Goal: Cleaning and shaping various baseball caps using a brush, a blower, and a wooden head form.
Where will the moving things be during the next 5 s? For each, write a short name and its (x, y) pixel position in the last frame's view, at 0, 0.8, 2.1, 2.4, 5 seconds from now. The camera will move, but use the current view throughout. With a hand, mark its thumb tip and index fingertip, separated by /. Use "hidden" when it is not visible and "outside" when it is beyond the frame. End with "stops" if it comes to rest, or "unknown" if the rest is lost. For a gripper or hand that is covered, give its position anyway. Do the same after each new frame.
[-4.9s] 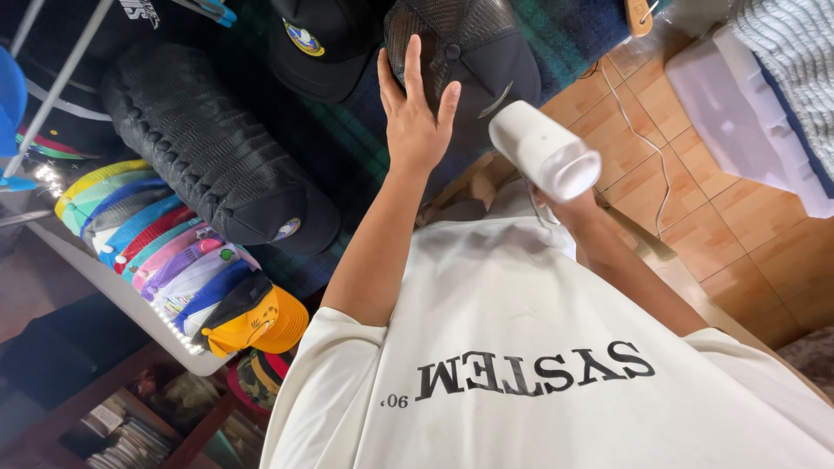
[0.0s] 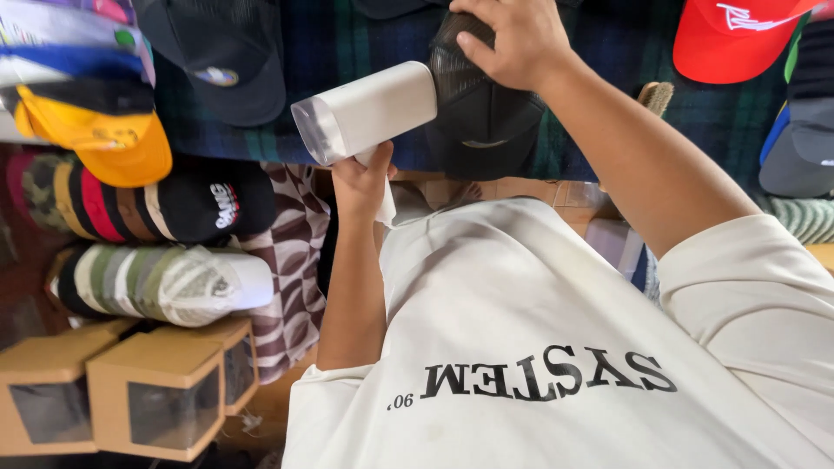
white handheld steamer (blower): (366, 115) outside outside outside (550, 169)
black mesh cap with eagle logo: (485, 94) (478, 61) (476, 59) (480, 62) hidden
left hand: (385, 146)/(382, 153) outside outside outside/(356, 17) (538, 182)/(528, 149)
right hand: (460, 38)/(455, 3) (496, 30)/outside (530, 36)/(532, 13) (530, 29)/(523, 10) unknown

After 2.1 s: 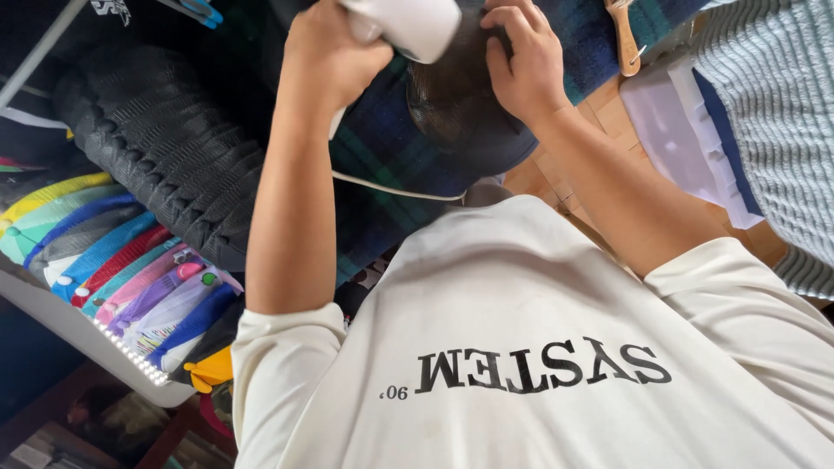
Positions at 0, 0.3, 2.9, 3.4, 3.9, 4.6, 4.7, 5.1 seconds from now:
white handheld steamer (blower): (397, 22) (353, 85) (603, 126) (504, 190) (445, 214) (354, 157) (353, 157) (363, 156)
black mesh cap with eagle logo: (467, 91) (470, 90) hidden hidden (485, 106) (478, 86) stops
left hand: (372, 47)/(361, 37) (366, 129)/(365, 148) (579, 126)/(555, 112) (492, 222)/(459, 200) (461, 203)/(433, 206) (373, 163)/(373, 166) (375, 164)/(374, 165) (390, 159)/(387, 179)

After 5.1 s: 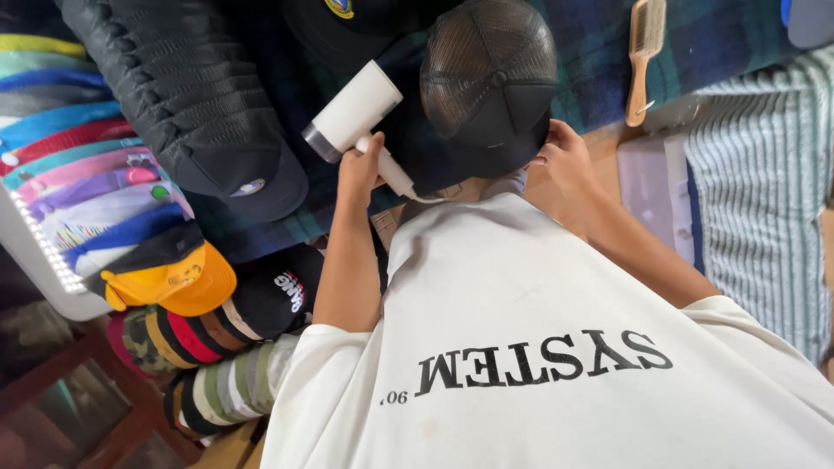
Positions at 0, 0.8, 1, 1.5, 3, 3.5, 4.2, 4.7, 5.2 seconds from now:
white handheld steamer (blower): (354, 115) (372, 117) stops
black mesh cap with eagle logo: (489, 85) (494, 78) (495, 80) (501, 64) (508, 59) (592, 37) (568, 4) (584, 19) (580, 32)
white sticker with round black logo: hidden hidden hidden hidden (385, 35) (413, 12) (442, 82) (457, 81) (475, 73)
left hand: (381, 130)/(373, 153) (437, 137)/(445, 139) (429, 132)/(441, 141) (424, 124)/(425, 129) (400, 41)/(364, 29) (414, 17)/(414, 14) (435, 79)/(429, 52) (449, 81)/(449, 62) (468, 70)/(473, 62)
right hand: (541, 151)/(536, 125) (552, 76)/(539, 80) (550, 85)/(537, 90) (573, 43)/(555, 49) (572, 57)/(550, 64) (593, 69)/(581, 71) outside outside outside

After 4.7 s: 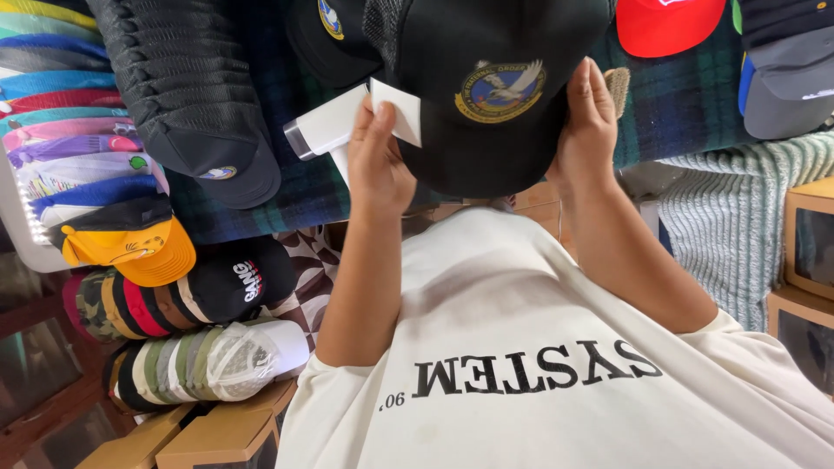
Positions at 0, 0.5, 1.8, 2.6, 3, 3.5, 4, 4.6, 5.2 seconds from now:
black mesh cap with eagle logo: (489, 78) (493, 87) (387, 75) (403, 90) (433, 72) (447, 70) (412, 87) (412, 80) (384, 88)
white sticker with round black logo: (396, 112) (412, 108) (534, 97) (462, 108) (484, 84) (445, 101) (416, 95) (419, 109) (391, 110)
left hand: (387, 110)/(393, 95) (404, 104)/(413, 98) (361, 114)/(407, 136) (434, 133)/(471, 134) (462, 134)/(494, 143) (485, 147)/(496, 153) (490, 149)/(500, 163) (475, 139)/(486, 142) (458, 132)/(482, 142)
right hand: (582, 66)/(555, 52) (581, 65)/(547, 51) (521, 97)/(549, 100) (478, 111)/(469, 117) (491, 80)/(503, 47) (488, 64)/(491, 55) (424, 71)/(393, 68) (403, 94)/(386, 98) (402, 55)/(425, 52)

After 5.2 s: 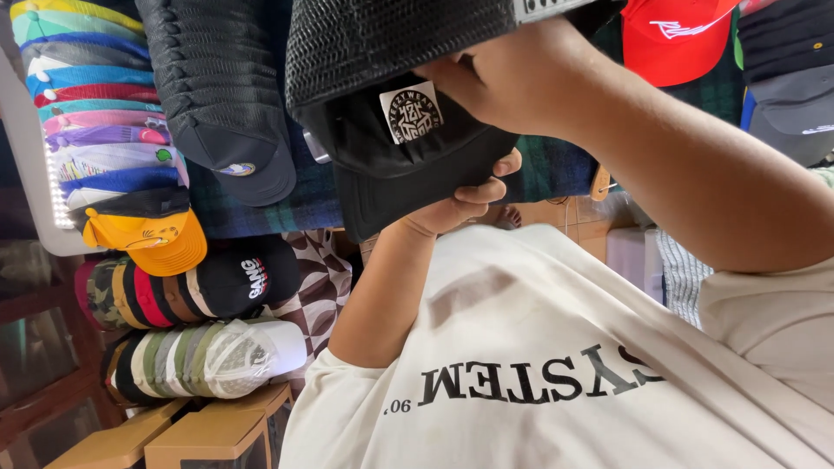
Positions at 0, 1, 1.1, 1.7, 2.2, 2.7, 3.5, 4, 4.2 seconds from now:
black mesh cap with eagle logo: (407, 91) (436, 83) (443, 80) (473, 68) (440, 130) (474, 170) (469, 160) (463, 150) (463, 150)
white sticker with round black logo: (412, 112) (415, 157) hidden hidden hidden hidden hidden hidden hidden
left hand: (472, 136)/(494, 146) (460, 127)/(483, 122) (454, 128)/(476, 118) (399, 99)/(397, 79) (372, 121)/(397, 106) (420, 165)/(425, 160) (418, 145)/(414, 141) (446, 123)/(400, 119) (442, 113)/(399, 112)
right hand: (427, 59)/(447, 59) (497, 236)/(452, 146) (625, 171)/(606, 112) (581, 56)/(518, 17) (513, 127)/(497, 129) (522, 182)/(546, 150) (480, 136)/(526, 99) (499, 129)/(518, 102) (506, 119)/(519, 97)

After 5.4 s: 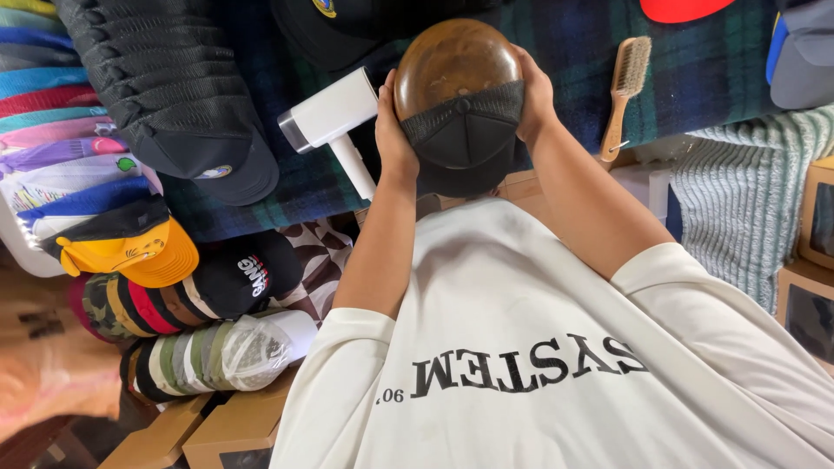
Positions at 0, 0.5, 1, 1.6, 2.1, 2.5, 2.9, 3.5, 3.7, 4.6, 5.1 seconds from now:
black mesh cap with eagle logo: (464, 137) (469, 155) (496, 114) (420, 89) (358, 70) (334, 82) (311, 91) (427, 107) (502, 148) (513, 192) (458, 149)
left hand: (381, 87)/(394, 71) (377, 106)/(394, 96) (405, 140)/(425, 118) (322, 117)/(359, 87) (265, 101)/(298, 70) (252, 99)/(284, 74) (225, 101)/(257, 95) (341, 130)/(379, 102) (418, 162)/(436, 164) (438, 208)/(459, 190) (362, 133)/(396, 130)
right hand: (514, 50)/(500, 45) (546, 74)/(535, 100) outside/(592, 36) (500, 47)/(500, 66) (492, 26)/(400, 35) (410, 54)/(368, 49) (398, 68)/(349, 72) (539, 71)/(485, 92) (578, 105)/(563, 133) (570, 120)/(559, 141) (512, 95)/(525, 106)

